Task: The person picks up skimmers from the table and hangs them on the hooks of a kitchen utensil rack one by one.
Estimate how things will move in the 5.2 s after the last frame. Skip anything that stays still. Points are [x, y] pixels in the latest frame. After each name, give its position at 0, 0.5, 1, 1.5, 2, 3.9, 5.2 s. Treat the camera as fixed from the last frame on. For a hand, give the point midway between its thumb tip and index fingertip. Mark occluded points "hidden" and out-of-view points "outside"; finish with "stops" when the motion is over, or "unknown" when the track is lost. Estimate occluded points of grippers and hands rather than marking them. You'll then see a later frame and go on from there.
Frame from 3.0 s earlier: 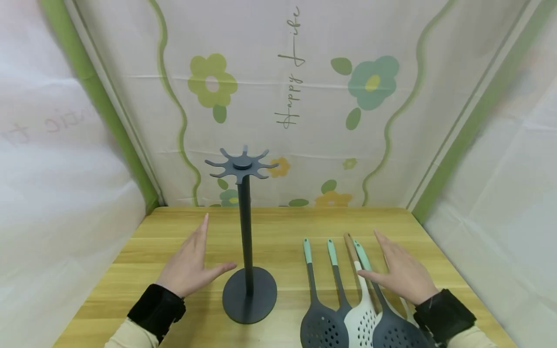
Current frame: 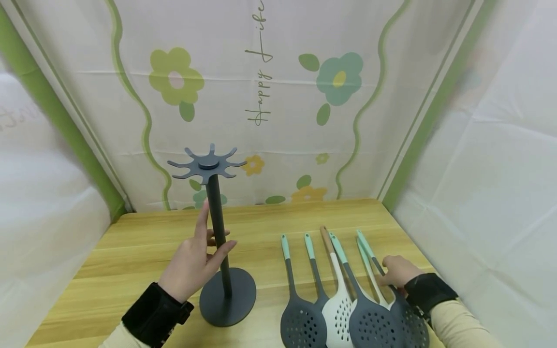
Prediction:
dark gray skimmer with mint handle: hidden hidden [389, 283] [389, 281] [391, 278] hidden [375, 257]

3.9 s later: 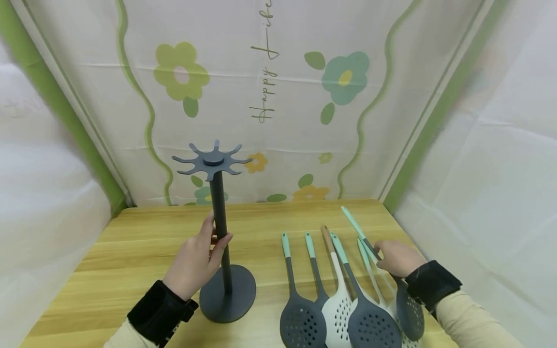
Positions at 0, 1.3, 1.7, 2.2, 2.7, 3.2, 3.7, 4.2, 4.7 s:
dark gray skimmer with mint handle: hidden [376, 258] [369, 255] [365, 251] [361, 248] [356, 247] [355, 246] [353, 245] [347, 243]

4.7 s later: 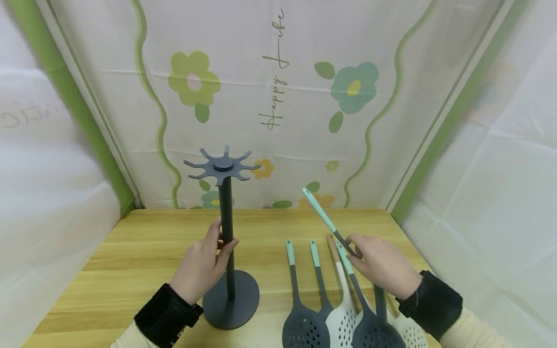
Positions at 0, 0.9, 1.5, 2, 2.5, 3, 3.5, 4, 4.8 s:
dark gray skimmer with mint handle: [352, 252] [336, 248] [329, 249] [323, 247] [316, 245] [315, 242] [306, 238] [297, 233] [287, 230]
right hand: [348, 255] [333, 254] [325, 252] [320, 254] [314, 253] [312, 250] [302, 245] [293, 241] [282, 240]

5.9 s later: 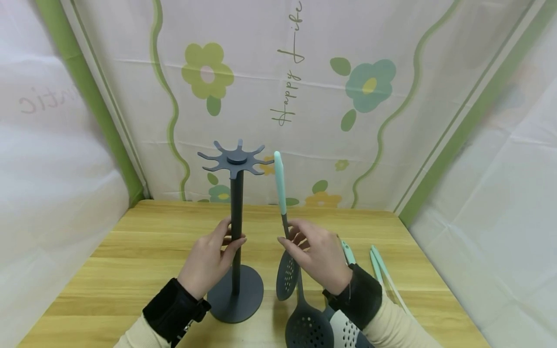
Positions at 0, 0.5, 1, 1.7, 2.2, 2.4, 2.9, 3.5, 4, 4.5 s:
dark gray skimmer with mint handle: [285, 226] [284, 227] [279, 228] [272, 229] [268, 230] [267, 230] [263, 230] [258, 229] stops
right hand: [282, 237] [280, 238] [274, 238] [267, 240] [262, 241] [260, 243] [260, 241] [260, 242] [264, 244] [270, 248]

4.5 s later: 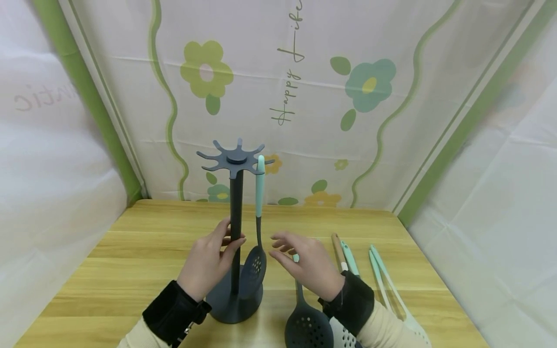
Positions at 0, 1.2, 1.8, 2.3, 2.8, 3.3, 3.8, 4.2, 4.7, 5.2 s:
right hand: [270, 249] [289, 253] [303, 257] [313, 259] [324, 256] [336, 258] [346, 259] [355, 264] [363, 270] [369, 274]

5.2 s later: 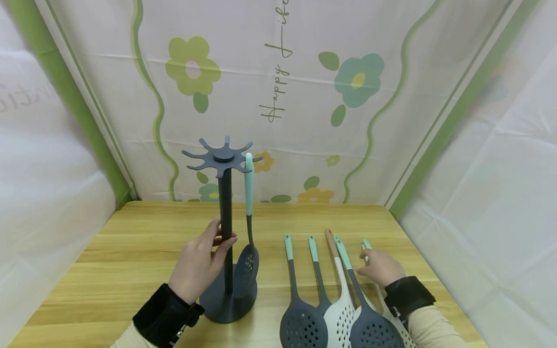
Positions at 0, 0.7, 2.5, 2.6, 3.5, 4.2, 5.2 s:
white skimmer with mint handle: [390, 292] [390, 292] hidden [391, 289] [389, 284] [387, 280] [382, 275]
right hand: [362, 269] [374, 272] unknown

